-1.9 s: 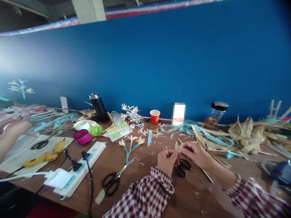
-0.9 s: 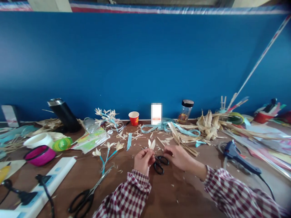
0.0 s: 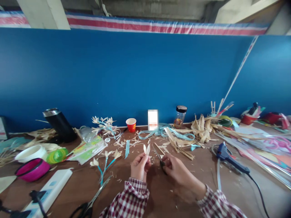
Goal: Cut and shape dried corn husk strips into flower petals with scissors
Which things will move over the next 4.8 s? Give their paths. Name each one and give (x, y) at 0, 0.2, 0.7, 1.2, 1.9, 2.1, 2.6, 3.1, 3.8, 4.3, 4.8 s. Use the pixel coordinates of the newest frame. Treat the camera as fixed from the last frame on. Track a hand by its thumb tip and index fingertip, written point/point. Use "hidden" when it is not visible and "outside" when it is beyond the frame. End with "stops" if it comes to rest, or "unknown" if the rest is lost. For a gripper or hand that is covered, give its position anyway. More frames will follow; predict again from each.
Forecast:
small black-handled scissors: (161, 162) (161, 160) (158, 157) (155, 163) (155, 164) (155, 163) (156, 164) (156, 165) (166, 155) (160, 163) (157, 163)
pale corn husk petals: (147, 150) (145, 150) (149, 153) (147, 151) (149, 153) (149, 153) (149, 153) (149, 152) (161, 161) (154, 155) (153, 155)
left hand: (150, 153)/(147, 154) (148, 152)/(146, 155) (152, 156)/(151, 155) (148, 154)/(146, 155) (152, 157)/(149, 157) (152, 156)/(149, 157) (152, 156)/(149, 157) (153, 156)/(150, 157) (162, 164)/(160, 166) (156, 158)/(154, 161) (155, 157)/(153, 159)
right hand: (163, 167)/(162, 162) (162, 163)/(160, 158) (157, 163)/(156, 154) (156, 176)/(155, 165) (158, 175)/(155, 166) (158, 175)/(155, 166) (159, 175)/(155, 167) (158, 174)/(154, 167) (163, 161)/(163, 152) (158, 165)/(157, 158) (158, 170)/(155, 161)

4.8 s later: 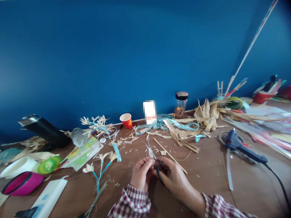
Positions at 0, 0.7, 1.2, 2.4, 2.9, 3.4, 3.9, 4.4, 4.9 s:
small black-handled scissors: (157, 163) (157, 163) (157, 163) (171, 152) (175, 150) (166, 159) (164, 159) (158, 167) (156, 168)
pale corn husk petals: (151, 155) (151, 155) (151, 155) (162, 164) (163, 159) (154, 160) (154, 158) (142, 153) (142, 154)
left hand: (153, 159)/(152, 160) (154, 159)/(152, 160) (154, 159)/(153, 160) (158, 160)/(158, 160) (166, 167)/(164, 165) (159, 161)/(158, 162) (157, 160)/(154, 160) (145, 155)/(143, 157) (146, 156)/(143, 157)
right hand: (158, 171)/(154, 162) (159, 172)/(154, 160) (159, 171)/(155, 163) (164, 157)/(167, 149) (168, 153)/(172, 147) (159, 164)/(163, 155) (158, 165)/(160, 155) (156, 177)/(152, 166) (157, 178)/(153, 173)

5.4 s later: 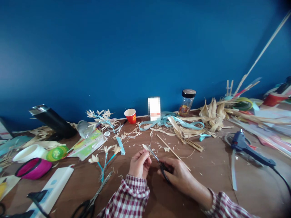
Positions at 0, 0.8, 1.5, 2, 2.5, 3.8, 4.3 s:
small black-handled scissors: (160, 162) (160, 162) (161, 163) (160, 162) (160, 162) (168, 153) (168, 159)
pale corn husk petals: (146, 148) (146, 148) (146, 148) (146, 148) (149, 149) (150, 150) (153, 151)
right hand: (160, 172)/(157, 167) (160, 171)/(157, 162) (160, 171)/(156, 163) (160, 170)/(158, 168) (160, 170)/(156, 163) (168, 161)/(169, 157) (171, 165)/(167, 148)

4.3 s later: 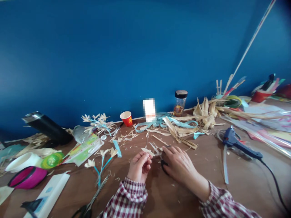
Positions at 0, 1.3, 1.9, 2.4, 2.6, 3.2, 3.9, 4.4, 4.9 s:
small black-handled scissors: (162, 159) (162, 162) (165, 169) stops
pale corn husk petals: (148, 151) (150, 153) (159, 156) (160, 152) (159, 158) (161, 155) (155, 153) (154, 152) (157, 156)
left hand: (150, 152)/(148, 155) (154, 154)/(152, 157) (162, 162)/(159, 155) (158, 158)/(156, 156) (160, 160)/(158, 154) (160, 159)/(159, 159) (157, 156)/(154, 155) (151, 153)/(151, 153) (154, 156)/(153, 151)
right hand: (166, 164)/(162, 148) (164, 164)/(162, 167) (162, 154)/(163, 158) (168, 151)/(164, 151) (166, 154)/(161, 154) (165, 155)/(160, 152) (166, 151)/(164, 150) (163, 154)/(162, 153) (163, 153)/(163, 152)

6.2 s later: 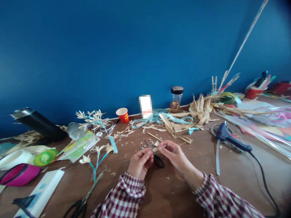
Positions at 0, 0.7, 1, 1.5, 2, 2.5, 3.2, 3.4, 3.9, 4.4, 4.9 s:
left hand: (150, 150)/(150, 148) (154, 152)/(152, 151) (155, 153)/(153, 151) (155, 154)/(154, 152) (156, 155)/(154, 152) (156, 153)/(153, 149) (157, 154)/(158, 156) stops
right hand: (158, 147)/(160, 148) (156, 150)/(158, 149) (157, 150)/(159, 149) (157, 151)/(158, 149) (157, 152)/(158, 148) (156, 153)/(157, 147) stops

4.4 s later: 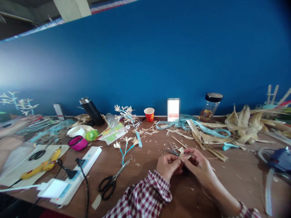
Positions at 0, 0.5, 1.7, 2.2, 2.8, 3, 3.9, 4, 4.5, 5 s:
pale corn husk petals: (183, 154) (183, 154) (174, 148) (174, 147) (173, 149) (172, 149) (186, 151) stops
left hand: (185, 159)/(182, 161) (184, 158)/(182, 161) (176, 152)/(173, 154) (175, 151)/(173, 153) (176, 155)/(172, 156) (175, 152)/(171, 154) (187, 155)/(185, 160) stops
right hand: (182, 158)/(184, 152) (181, 156)/(183, 153) (183, 158)/(179, 155) (184, 158)/(179, 156) (183, 157)/(181, 159) (184, 157)/(181, 157) (188, 150)/(188, 158) stops

